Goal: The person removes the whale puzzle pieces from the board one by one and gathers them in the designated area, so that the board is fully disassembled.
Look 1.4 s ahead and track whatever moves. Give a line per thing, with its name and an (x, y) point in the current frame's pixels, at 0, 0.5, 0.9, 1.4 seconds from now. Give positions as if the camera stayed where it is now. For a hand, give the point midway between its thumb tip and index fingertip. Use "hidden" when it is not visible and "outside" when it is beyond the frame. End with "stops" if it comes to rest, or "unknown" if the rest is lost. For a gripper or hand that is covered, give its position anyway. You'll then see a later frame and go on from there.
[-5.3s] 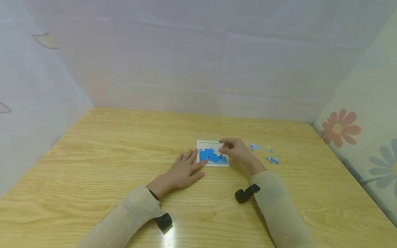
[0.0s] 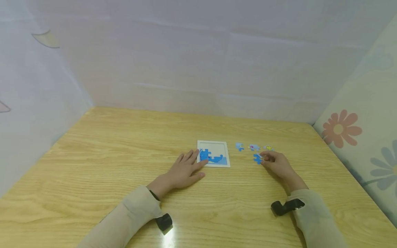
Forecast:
right hand: (255, 158) (259, 152) (258, 147) (232, 142)

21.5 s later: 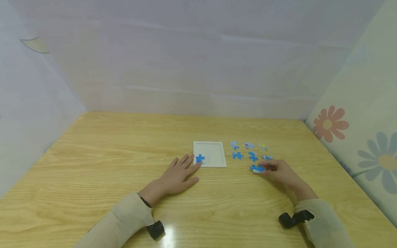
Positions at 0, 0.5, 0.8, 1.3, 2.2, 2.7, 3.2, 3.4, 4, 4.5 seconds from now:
right hand: (255, 169) (253, 169) (254, 168) (256, 163) (218, 153) (200, 158) (198, 161) stops

